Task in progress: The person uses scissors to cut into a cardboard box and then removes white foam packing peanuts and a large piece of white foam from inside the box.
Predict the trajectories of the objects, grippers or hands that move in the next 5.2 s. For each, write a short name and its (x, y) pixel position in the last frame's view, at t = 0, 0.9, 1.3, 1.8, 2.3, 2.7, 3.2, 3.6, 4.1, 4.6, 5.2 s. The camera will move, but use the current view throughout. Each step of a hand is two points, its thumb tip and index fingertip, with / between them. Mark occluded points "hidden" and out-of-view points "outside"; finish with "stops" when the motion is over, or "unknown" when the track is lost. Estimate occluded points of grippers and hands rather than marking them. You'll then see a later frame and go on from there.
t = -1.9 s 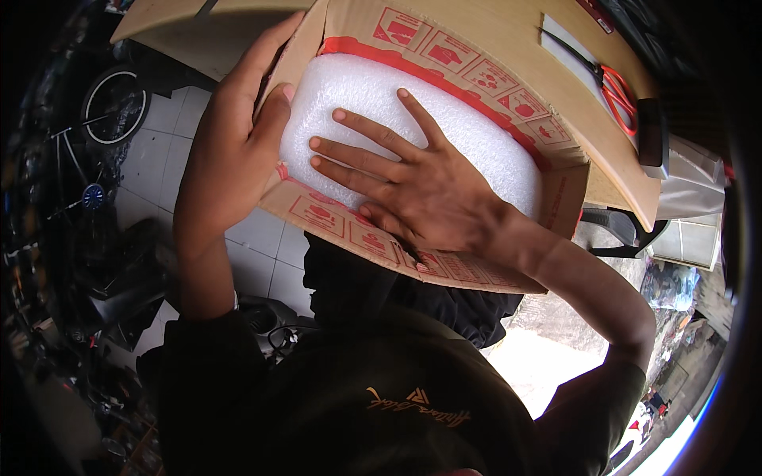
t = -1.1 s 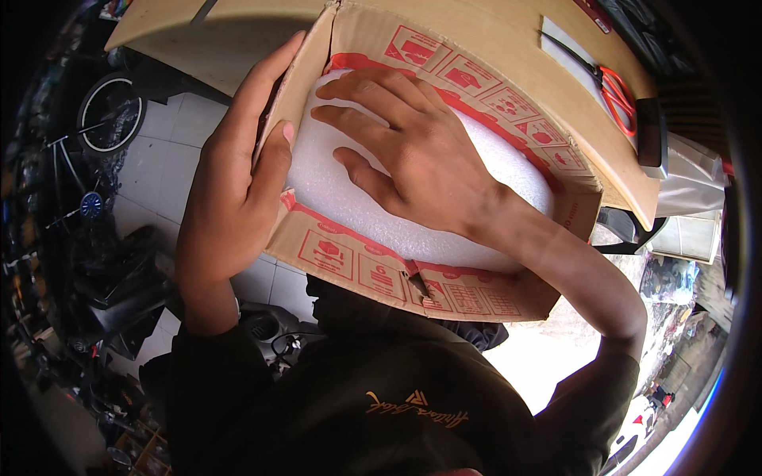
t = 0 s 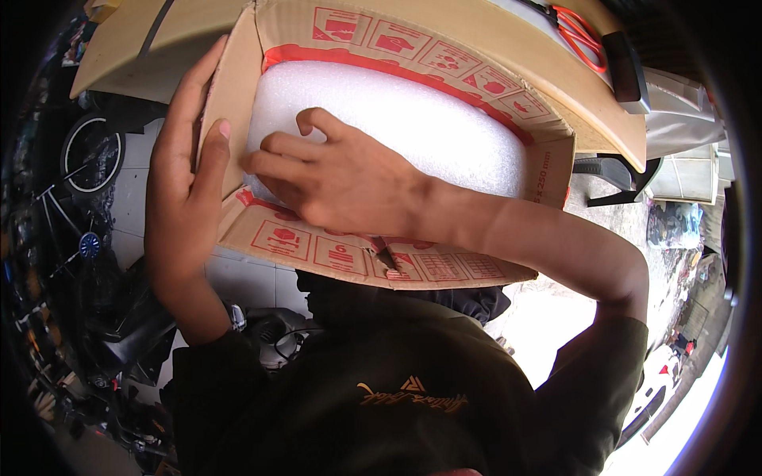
cardboard box with red print: (387, 143) (376, 161) (365, 150) (369, 151) (360, 151) (358, 167) (346, 165) (341, 156) (332, 141) (324, 131) (328, 134)
white foam sheet: (387, 145) (379, 157) (373, 149) (372, 149) (358, 148) (334, 165) (335, 158) (325, 151) (323, 138) (318, 129) (330, 134)
left hand: (218, 122)/(215, 50) (189, 134)/(175, 75) (181, 130)/(162, 79) (143, 200)/(111, 162) (390, 166)/(410, 88) (398, 136)/(392, 81) (405, 139)/(420, 94) (433, 188)/(421, 130) (390, 210)/(409, 178) (399, 217)/(397, 197) (363, 192)/(421, 154)
right hand: (305, 205)/(288, 198) (426, 223)/(369, 137) (427, 175)/(377, 120) (532, 178)/(531, 59) (512, 156)/(502, 41) (483, 179)/(484, 43) (486, 162)/(490, 47) (485, 131)/(485, 38) (461, 114)/(461, 81) (469, 97)/(465, 32) (502, 91)/(481, 35)

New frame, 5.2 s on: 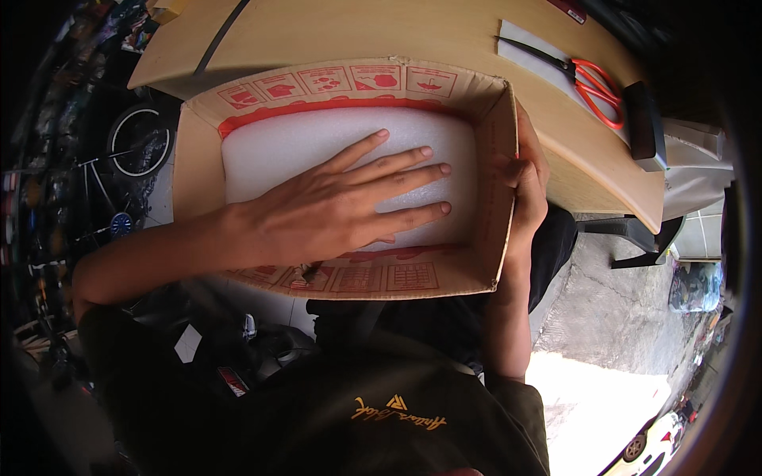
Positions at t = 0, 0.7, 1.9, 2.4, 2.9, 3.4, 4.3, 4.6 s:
cardboard box with red print: (348, 178) (351, 181) (353, 184) (344, 189) (347, 183) (350, 186) (346, 199) (353, 193)
white foam sheet: (350, 178) (355, 175) (355, 182) (344, 186) (356, 183) (361, 185) (346, 195) (352, 189)
left hand: (372, 233)/(427, 207) (265, 189)/(245, 121) (295, 280)/(309, 248) (294, 301)/(273, 246) (311, 202)/(301, 124) (305, 163)/(302, 113) (201, 138)/(217, 96) (169, 157)/(221, 129)
right hand: (507, 153)/(498, 95) (522, 154)/(504, 99) (425, 290)/(414, 260) (433, 275)/(454, 200) (393, 70)/(403, 71) (383, 72)/(403, 79) (557, 173)/(553, 106) (580, 164)/(531, 109)

